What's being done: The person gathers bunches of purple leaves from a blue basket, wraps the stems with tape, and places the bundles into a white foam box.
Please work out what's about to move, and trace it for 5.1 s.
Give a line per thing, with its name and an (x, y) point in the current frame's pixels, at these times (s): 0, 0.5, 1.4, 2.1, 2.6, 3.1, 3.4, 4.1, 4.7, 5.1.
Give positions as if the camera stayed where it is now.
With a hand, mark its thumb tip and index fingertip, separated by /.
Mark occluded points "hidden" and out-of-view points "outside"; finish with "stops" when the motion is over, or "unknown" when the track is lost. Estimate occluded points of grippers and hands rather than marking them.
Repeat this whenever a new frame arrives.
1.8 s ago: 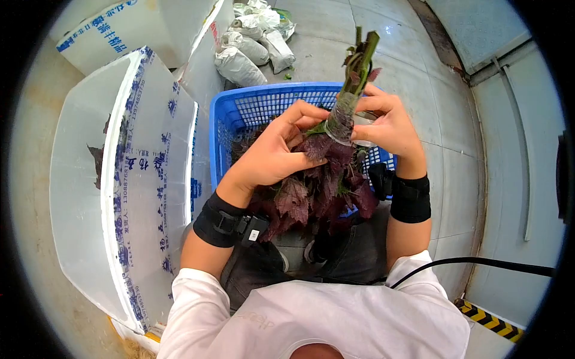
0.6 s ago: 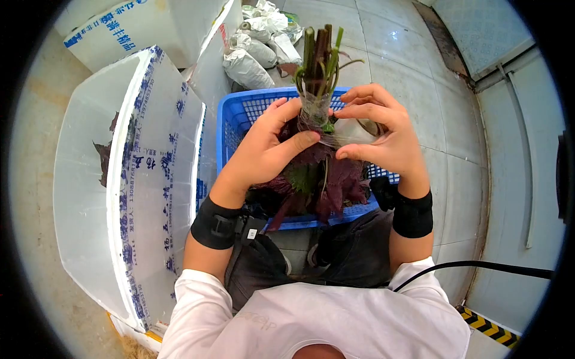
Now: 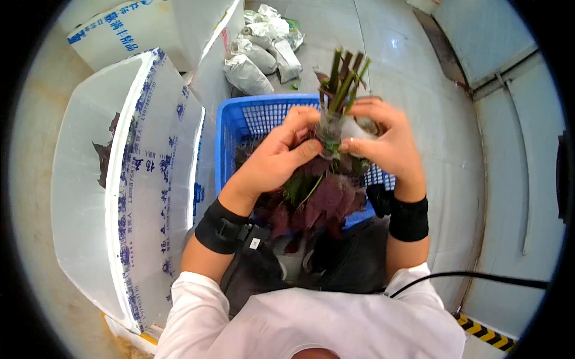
bunch of purple leaves: (329, 153) (328, 169) (300, 171) (315, 160) (309, 166) (309, 168) (318, 172) (326, 169) (329, 165) (327, 156)
roll of clear tape: (361, 130) (360, 136) (357, 150) (361, 142) (351, 138) (360, 136) (361, 137) (376, 145) (373, 145) (377, 140)
left hand: (322, 136)/(332, 116) (328, 154)/(334, 120) (316, 169)/(322, 133) (332, 176)/(323, 120) (323, 159)/(312, 116) (324, 165)/(312, 112) (333, 179)/(325, 123) (325, 168)/(327, 138) (322, 164)/(329, 134) (340, 181)/(326, 115)
right hand: (342, 139)/(344, 106) (342, 136)/(350, 99) (331, 167)/(342, 129) (324, 148)/(340, 103) (319, 150)/(334, 110) (332, 153)/(338, 110) (335, 152)/(340, 112) (345, 154)/(357, 111) (340, 169)/(351, 116) (337, 151)/(359, 107)

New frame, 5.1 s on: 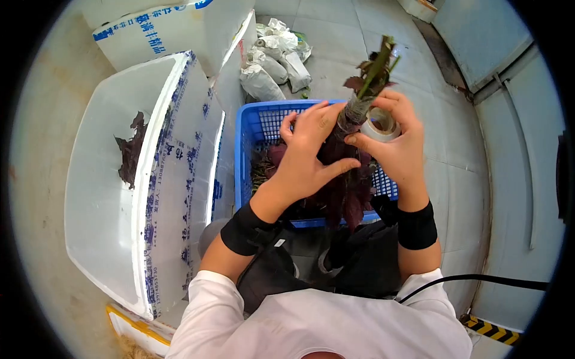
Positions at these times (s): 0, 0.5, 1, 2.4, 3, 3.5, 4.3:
bunch of purple leaves: (343, 139) (339, 141) (346, 145) (352, 139) (348, 155) (357, 143) (349, 139)
roll of clear tape: (381, 125) (379, 123) (391, 134) (387, 131) (376, 130) (390, 124) (383, 124)
left hand: (354, 162)/(342, 107) (342, 150)/(339, 103) (354, 161)/(355, 117) (356, 152)/(359, 116) (348, 161)/(350, 123) (363, 156)/(358, 122) (359, 153)/(353, 119)
right hand: (351, 135)/(366, 100) (352, 136)/(362, 101) (361, 145)/(366, 119) (362, 141)/(373, 108) (362, 153)/(360, 116) (367, 141)/(371, 111) (359, 143)/(366, 112)

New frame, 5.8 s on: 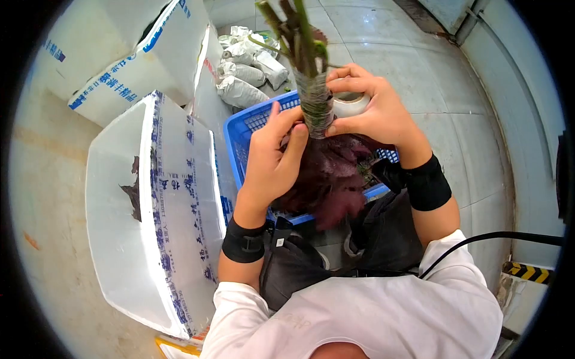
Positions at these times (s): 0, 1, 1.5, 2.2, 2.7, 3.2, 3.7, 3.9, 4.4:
bunch of purple leaves: (319, 130) (321, 129) (304, 130) (322, 129) (303, 125) (323, 135) (333, 128) (311, 134) (329, 140)
roll of clear tape: (350, 101) (354, 104) (343, 104) (355, 100) (349, 96) (357, 98) (348, 98) (350, 103) (358, 112)
left hand: (310, 125)/(310, 106) (315, 129)/(309, 104) (314, 135)/(310, 108) (325, 140)/(313, 106) (321, 128)/(301, 97) (331, 149)/(322, 106) (329, 138)/(325, 102) (323, 141)/(320, 119) (327, 150)/(321, 126)
right hand: (329, 127)/(321, 91) (331, 139)/(321, 98) (325, 137)/(316, 88) (338, 141)/(325, 104) (328, 128)/(324, 83) (343, 133)/(335, 82) (344, 120)/(335, 82) (336, 138)/(328, 84) (344, 147)/(329, 101)

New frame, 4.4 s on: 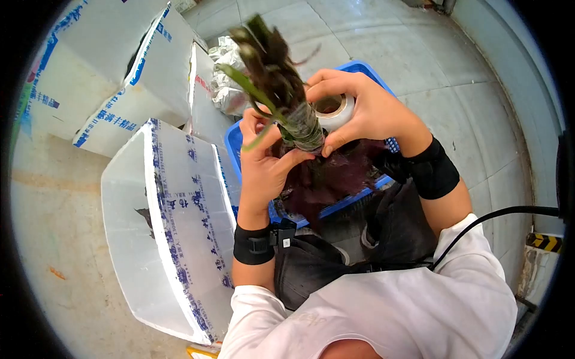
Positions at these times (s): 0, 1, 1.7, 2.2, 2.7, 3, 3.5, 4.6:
bunch of purple leaves: (309, 142) (299, 131) (296, 131) (291, 122) (276, 142) (288, 155) (303, 140) (304, 139)
roll of clear tape: (332, 108) (327, 96) (326, 108) (324, 93) (321, 110) (320, 119) (330, 108) (332, 106)
left hand: (311, 151)/(301, 128) (288, 136)/(294, 107) (282, 131)/(286, 104) (300, 128)/(284, 98) (263, 139)/(266, 112) (278, 155)/(287, 121) (289, 123)/(283, 109) (291, 137)/(294, 105)
right hand: (323, 147)/(300, 103) (317, 136)/(307, 86) (315, 141)/(304, 106) (306, 128)/(296, 88) (318, 134)/(302, 96) (314, 146)/(298, 116) (322, 142)/(307, 110) (320, 141)/(298, 110)

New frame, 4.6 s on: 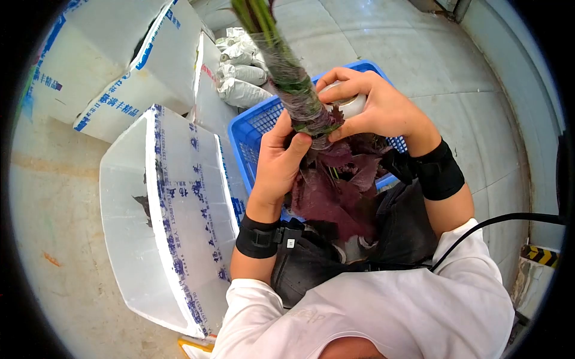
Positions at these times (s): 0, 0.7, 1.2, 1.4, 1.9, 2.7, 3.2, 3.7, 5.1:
bunch of purple leaves: (316, 133) (309, 137) (317, 121) (310, 120) (313, 127) (318, 138) (318, 132) (315, 132) (318, 125)
roll of clear tape: (346, 101) (338, 105) (347, 102) (339, 98) (342, 96) (345, 101) (358, 109) (341, 108) (337, 87)
left hand: (304, 130)/(307, 98) (302, 137)/(299, 106) (310, 125)/(301, 100) (330, 135)/(306, 95) (316, 134)/(301, 101) (326, 145)/(321, 115) (324, 148)/(321, 120) (324, 150)/(321, 121) (324, 132)/(312, 100)
right hand: (332, 136)/(311, 103) (332, 138)/(312, 101) (333, 138)/(318, 99) (327, 127)/(317, 88) (331, 132)/(317, 93) (340, 145)/(319, 95) (342, 143)/(323, 97) (337, 140)/(315, 99) (333, 123)/(321, 83)

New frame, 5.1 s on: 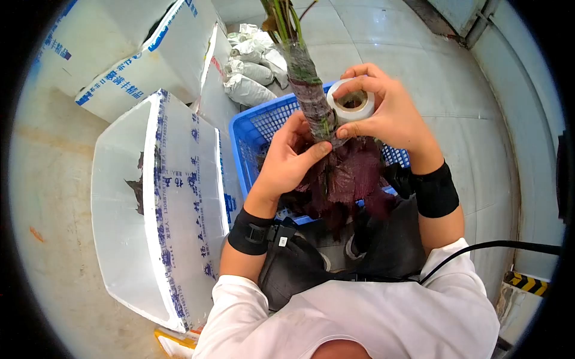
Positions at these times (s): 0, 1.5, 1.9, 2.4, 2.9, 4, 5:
bunch of purple leaves: (326, 135) (321, 137) (321, 128) (321, 130) (315, 131) (250, 129) (215, 128)
roll of clear tape: (350, 101) (347, 101) (347, 98) (344, 98) (337, 104) (340, 131) hidden
left hand: (332, 142)/(324, 109) (334, 137)/(322, 106) (329, 132)/(318, 103) (332, 136)/(324, 109) (328, 129)/(319, 112) (262, 109)/(253, 110) (241, 122)/(212, 104)
right hand: (342, 134)/(336, 94) (338, 126)/(353, 103) (336, 123)/(351, 100) (337, 121)/(351, 99) (339, 117)/(345, 100) (335, 142)/(334, 121) (220, 130)/(207, 113)

